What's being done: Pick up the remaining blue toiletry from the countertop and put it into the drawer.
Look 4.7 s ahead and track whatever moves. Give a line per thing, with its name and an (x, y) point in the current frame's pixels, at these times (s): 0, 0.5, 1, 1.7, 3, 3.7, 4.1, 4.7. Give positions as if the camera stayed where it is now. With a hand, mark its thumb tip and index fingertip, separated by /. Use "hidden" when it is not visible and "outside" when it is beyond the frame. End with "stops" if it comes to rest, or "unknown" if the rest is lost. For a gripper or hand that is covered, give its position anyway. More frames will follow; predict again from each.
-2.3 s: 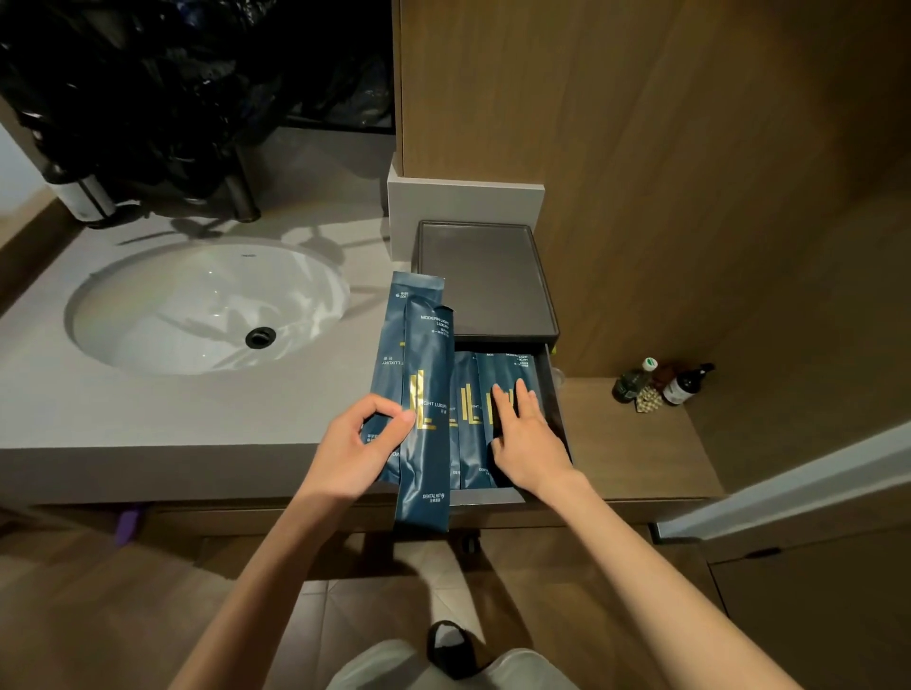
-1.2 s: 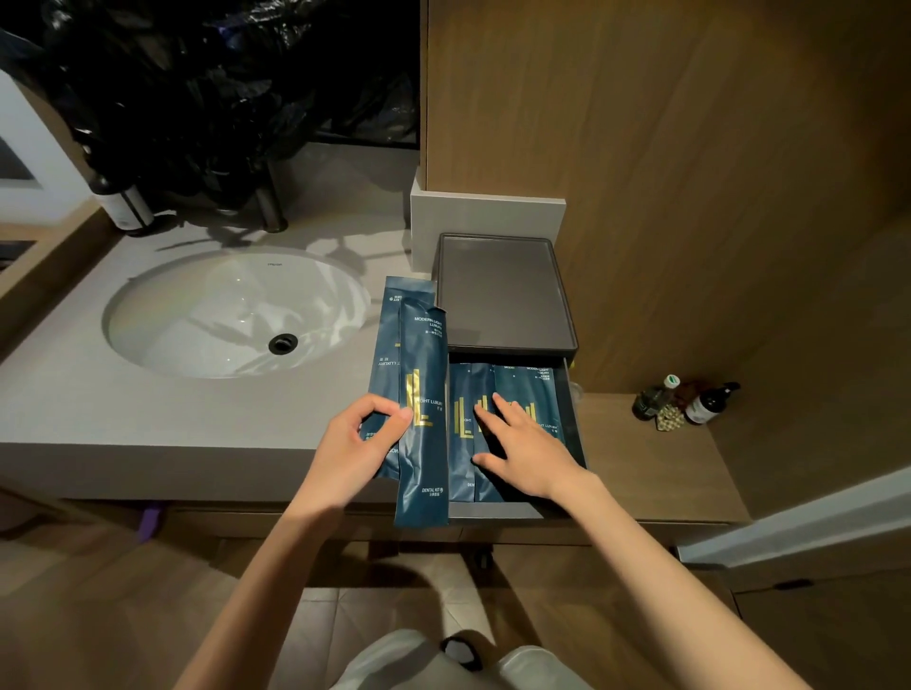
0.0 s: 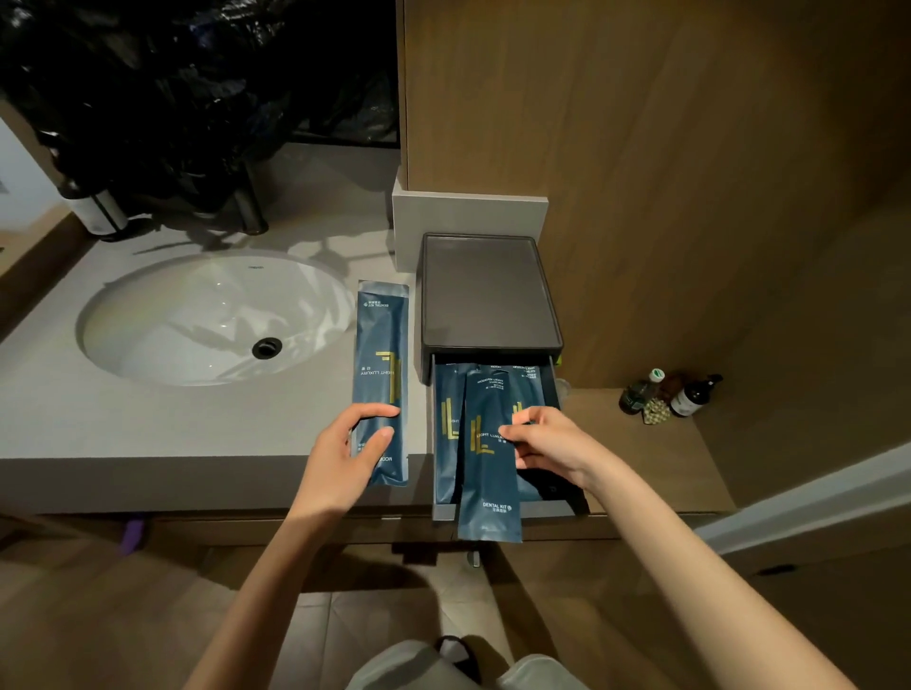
blue dental kit packet: (490, 450) (462, 428) stops
blue dental kit packet: (380, 384) (378, 385) (388, 382) (405, 380) (531, 449) (501, 431) (494, 429) (493, 432)
left hand: (388, 424)/(398, 408) (385, 431)/(391, 413) (393, 428)/(403, 412) (411, 426)/(422, 414) (474, 435)/(466, 391) (464, 441)/(461, 389) (464, 441)/(461, 388) (460, 444)/(453, 389)
right hand: (497, 431)/(507, 427) (468, 403)/(473, 389) (454, 481)/(455, 390) (448, 436)/(457, 375) (542, 414)/(543, 432) (524, 406)/(514, 406) (512, 403)/(503, 404) (480, 473)/(469, 392)

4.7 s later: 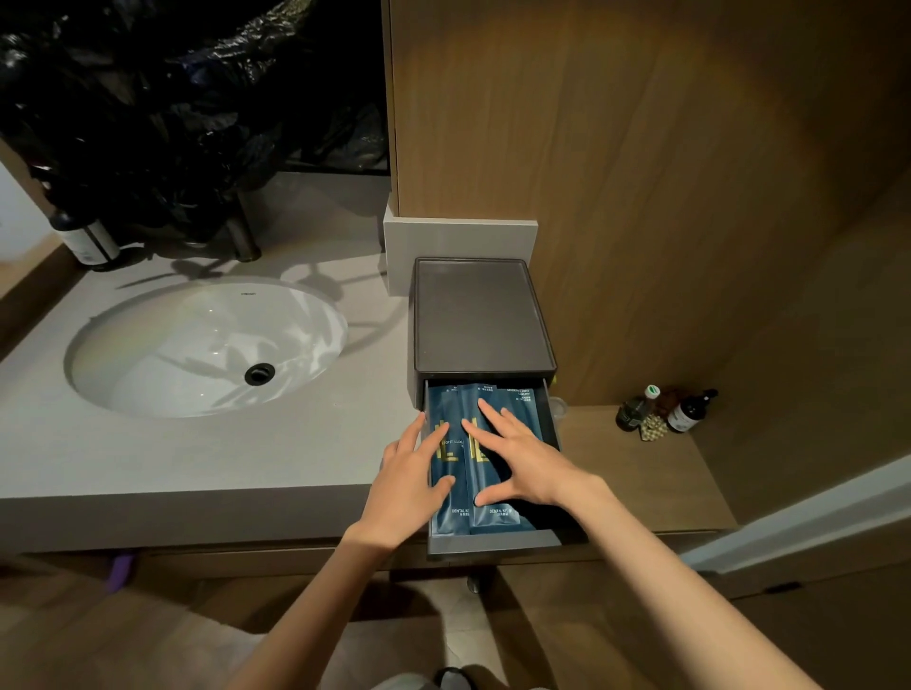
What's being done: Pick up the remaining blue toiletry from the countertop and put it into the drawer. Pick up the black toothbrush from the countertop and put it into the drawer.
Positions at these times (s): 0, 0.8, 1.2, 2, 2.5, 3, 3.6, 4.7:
left hand: (454, 471)/(447, 415) (413, 456)/(411, 421) (183, 570)/(189, 538) outside outside outside outside outside
right hand: (476, 501)/(463, 417) (465, 437)/(453, 397) (326, 511)/(307, 476) outside outside outside outside outside

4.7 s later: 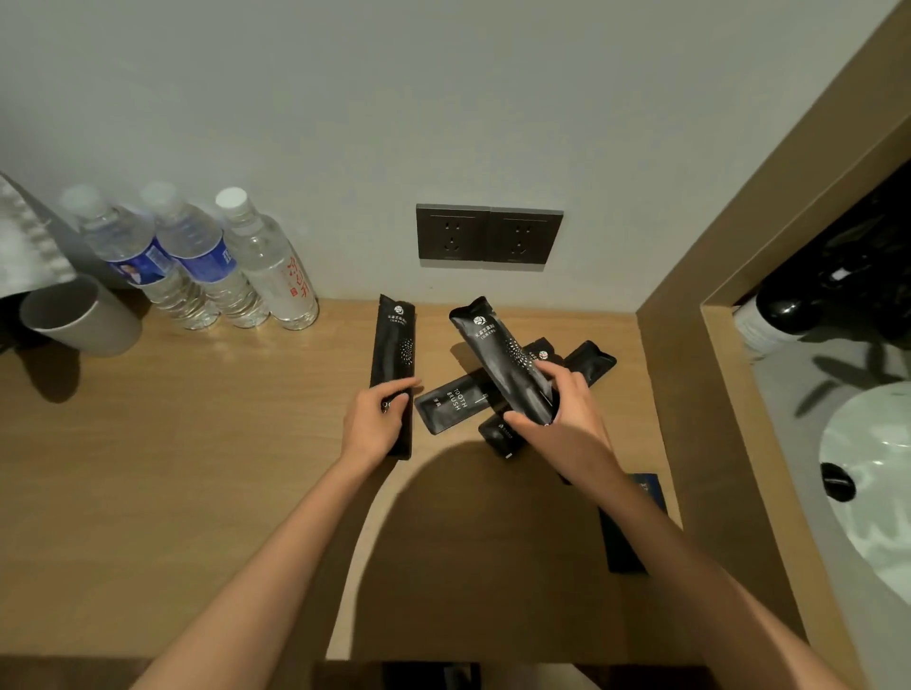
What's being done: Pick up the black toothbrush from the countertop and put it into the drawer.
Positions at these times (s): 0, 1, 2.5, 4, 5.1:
flat black toothbrush packet: (394, 373) (381, 416) (405, 495) outside outside
black toothbrush packet: (515, 376) (434, 461) (478, 566) hidden outside
black toothbrush packet: (552, 397) (546, 400) (640, 524) hidden outside
left hand: (404, 394)/(419, 373) (410, 440)/(410, 443) (442, 539)/(444, 546) unknown
right hand: (505, 410)/(534, 356) (523, 447)/(506, 408) (673, 509)/(684, 466) unknown

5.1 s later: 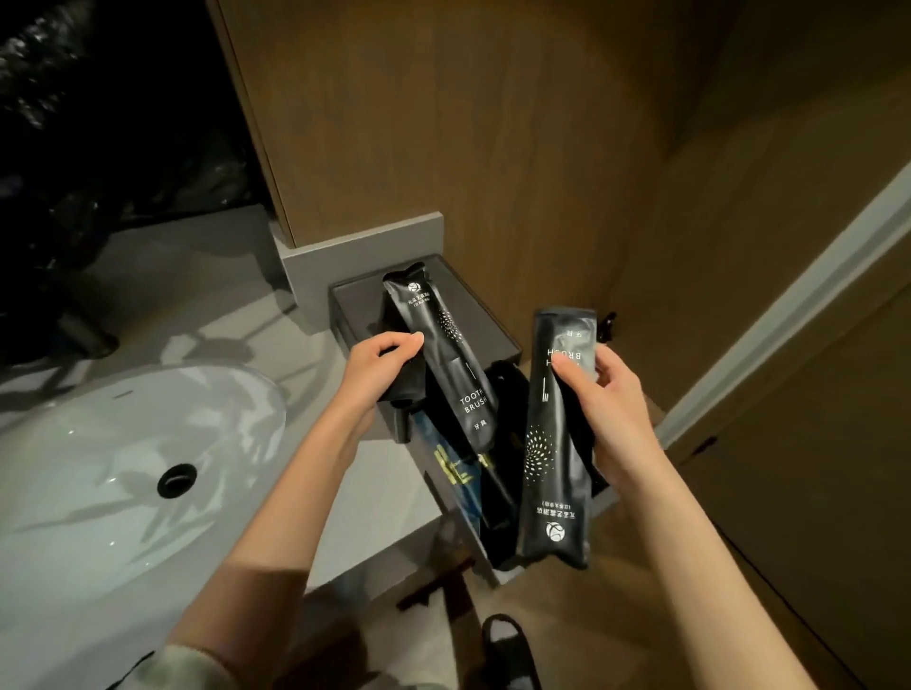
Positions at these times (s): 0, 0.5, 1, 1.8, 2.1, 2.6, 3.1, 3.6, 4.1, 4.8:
flat black toothbrush packet: (403, 341) (396, 322) (404, 329) stops
black toothbrush packet: (448, 356) (458, 329) (464, 329) (447, 540) (460, 577) (443, 535) (474, 523) (424, 516) (436, 536) (421, 555)
black toothbrush packet: (558, 434) (572, 353) (573, 352) (532, 438) (518, 428) (510, 447) (555, 475) (600, 456) (525, 453) (477, 476)
left hand: (425, 335)/(426, 343) (432, 304)/(432, 318) (439, 306)/(444, 317) (404, 488)/(406, 455) (416, 492)/(449, 494) (446, 449)/(431, 456) (486, 432)/(481, 426) (411, 460)/(428, 446) (422, 500)/(436, 477) (406, 514)/(424, 484)
right hand: (552, 356)/(550, 350) (549, 292)/(544, 294) (552, 292)/(543, 292) (556, 382)/(557, 361) (552, 389)/(564, 362) (581, 406)/(587, 355) (542, 481)/(516, 425) (572, 436)/(553, 400) (511, 438)/(501, 392) (475, 463)/(461, 409)

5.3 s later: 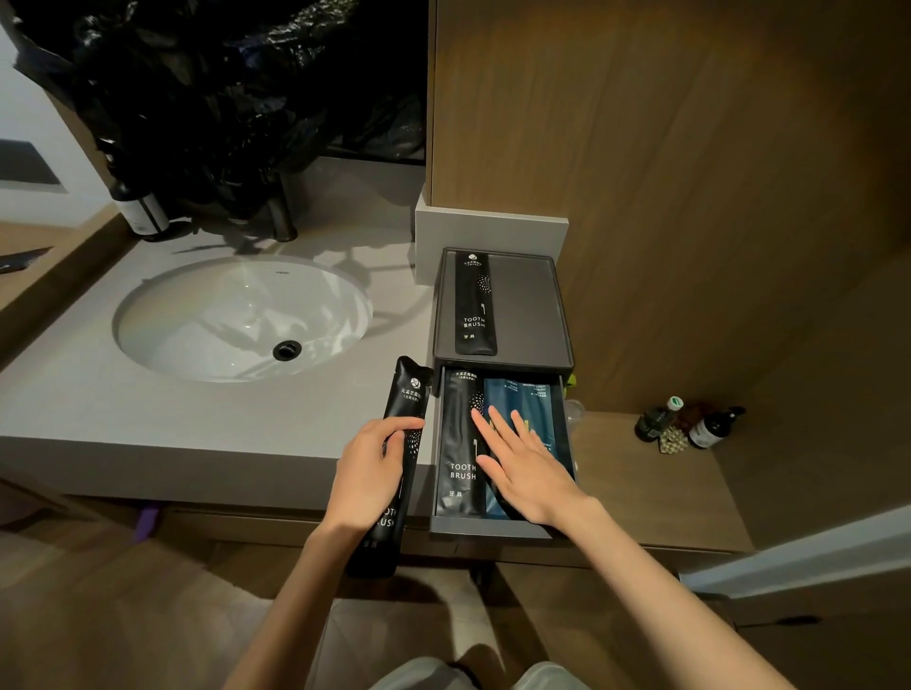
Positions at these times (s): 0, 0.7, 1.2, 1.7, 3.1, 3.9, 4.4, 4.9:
black toothbrush packet: (393, 467) (393, 442) (467, 418) (536, 450) (488, 443) stops
left hand: (397, 428)/(425, 417) (392, 406)/(422, 393) (458, 384)/(467, 357) (458, 393)/(453, 364) (464, 430)/(436, 386) (478, 428)/(438, 384) (464, 415)/(423, 375) (454, 373)/(447, 343)
right hand: (480, 454)/(476, 408) (455, 444)/(457, 398) (494, 410)/(478, 417) (552, 443)/(543, 447) (510, 437)/(511, 447) (494, 456)/(484, 409) (484, 325)/(485, 304) (458, 321)/(480, 283)

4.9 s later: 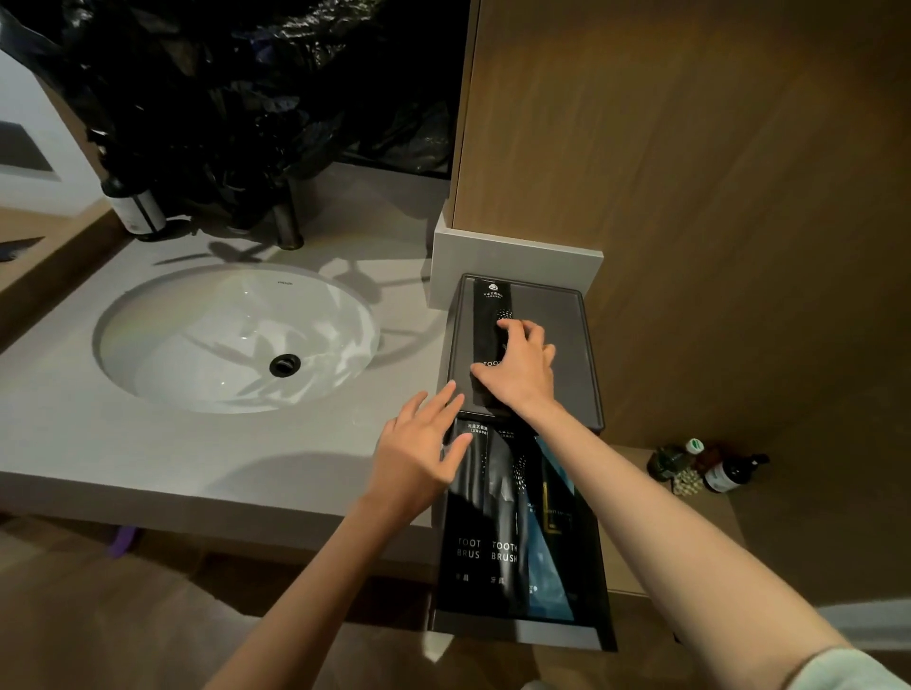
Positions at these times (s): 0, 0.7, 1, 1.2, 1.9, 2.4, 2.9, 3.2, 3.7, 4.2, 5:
flat black toothbrush packet: (492, 339) (519, 347) (541, 446) (549, 515) (583, 578) (549, 530) (531, 521) stops
left hand: (468, 430)/(461, 390) (462, 420)/(463, 384) (491, 418)/(492, 397) (519, 460)/(502, 429) (512, 489)/(517, 462) (520, 553)/(516, 495) (511, 555)/(505, 489) (502, 542)/(501, 471) (491, 530)/(489, 462) (502, 545)/(492, 466) (405, 547)/(386, 478)
right hand: (475, 364)/(501, 321) (511, 366)/(525, 329) (551, 470)/(554, 432) (568, 542)/(569, 512) (597, 552)/(600, 528) (581, 503)/(564, 484) (574, 525)/(554, 474) (524, 518)/(536, 459) (523, 526)/(527, 459) (515, 539)/(523, 471) (501, 517)/(497, 449)

